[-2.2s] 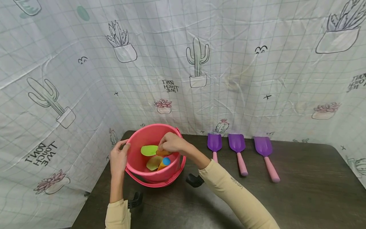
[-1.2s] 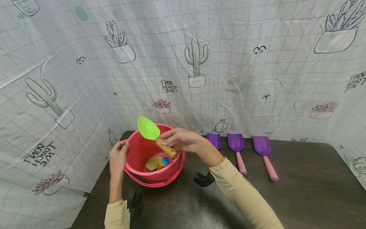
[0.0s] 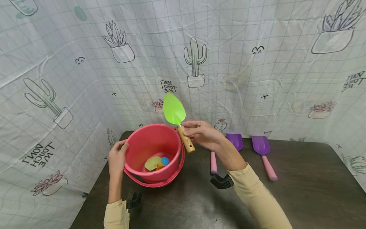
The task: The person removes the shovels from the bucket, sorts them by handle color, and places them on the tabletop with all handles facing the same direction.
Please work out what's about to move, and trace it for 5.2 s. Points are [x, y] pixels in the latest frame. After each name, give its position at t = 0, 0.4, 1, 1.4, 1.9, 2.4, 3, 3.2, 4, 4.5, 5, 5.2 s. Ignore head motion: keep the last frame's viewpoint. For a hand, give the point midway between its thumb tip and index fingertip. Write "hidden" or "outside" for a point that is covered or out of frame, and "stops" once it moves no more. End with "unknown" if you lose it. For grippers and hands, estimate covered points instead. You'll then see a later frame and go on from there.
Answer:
green trowel with wooden handle: [179, 125] [186, 125] [193, 126] [197, 128] [203, 132] [207, 138] [213, 144] [214, 144] [218, 150] [221, 154] [222, 161] [224, 166]
right hand: [189, 128] [196, 129] [203, 131] [207, 133] [212, 137] [216, 144] [221, 148] [223, 150] [228, 155] [230, 159] [231, 165] [233, 170]

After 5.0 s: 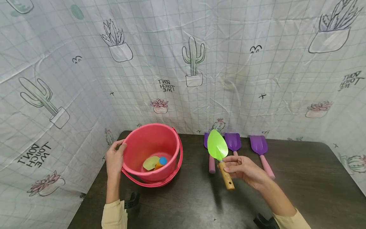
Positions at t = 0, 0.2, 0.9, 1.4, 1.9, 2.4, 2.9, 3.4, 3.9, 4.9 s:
green trowel with wooden handle: [221, 160] [223, 166] [230, 184] [231, 192] [231, 194] [230, 196] [229, 199] [228, 199] stops
right hand: [229, 164] [232, 169] [237, 186] [238, 194] [238, 198] [236, 200] [236, 204] [235, 205] [235, 204] [234, 186]

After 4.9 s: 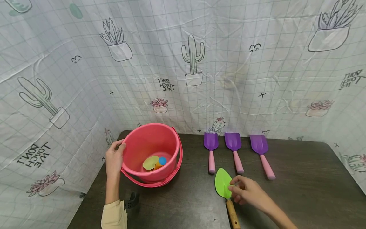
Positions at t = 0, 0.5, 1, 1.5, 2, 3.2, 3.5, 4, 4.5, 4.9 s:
right hand: [234, 185] [229, 173] [222, 160] [215, 153] [203, 150] [175, 149] [168, 149] [162, 149] [158, 156] [159, 159]

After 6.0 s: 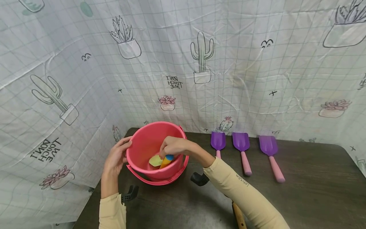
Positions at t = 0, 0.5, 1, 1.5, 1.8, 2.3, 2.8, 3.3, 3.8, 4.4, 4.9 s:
green trowel with yellow, blue-capped handle: [164, 164] [162, 164] [159, 156] [163, 143] [164, 140] [171, 133] [176, 132] [181, 129] [191, 126] [201, 124] [208, 123]
right hand: [170, 158] [168, 156] [172, 146] [180, 140] [181, 142] [183, 140] [186, 133] [190, 129] [198, 128] [208, 129] [215, 127]

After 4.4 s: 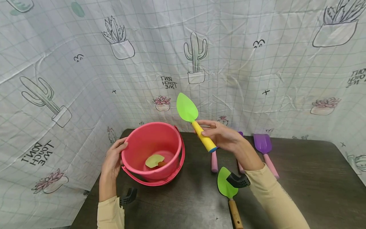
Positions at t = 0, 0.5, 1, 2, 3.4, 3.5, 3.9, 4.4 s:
green trowel with yellow, blue-capped handle: [196, 123] [203, 122] [213, 125] [229, 136] [249, 166] [251, 168] [257, 178] [262, 191]
right hand: [203, 128] [210, 126] [220, 127] [236, 138] [255, 168] [257, 170] [264, 179] [269, 192]

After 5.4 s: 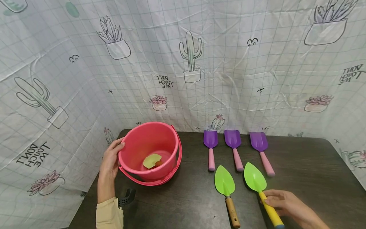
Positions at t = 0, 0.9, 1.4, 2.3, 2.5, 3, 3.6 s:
right hand: [268, 195] [267, 200] [265, 200] [262, 178] [258, 174] [251, 166] [243, 154]

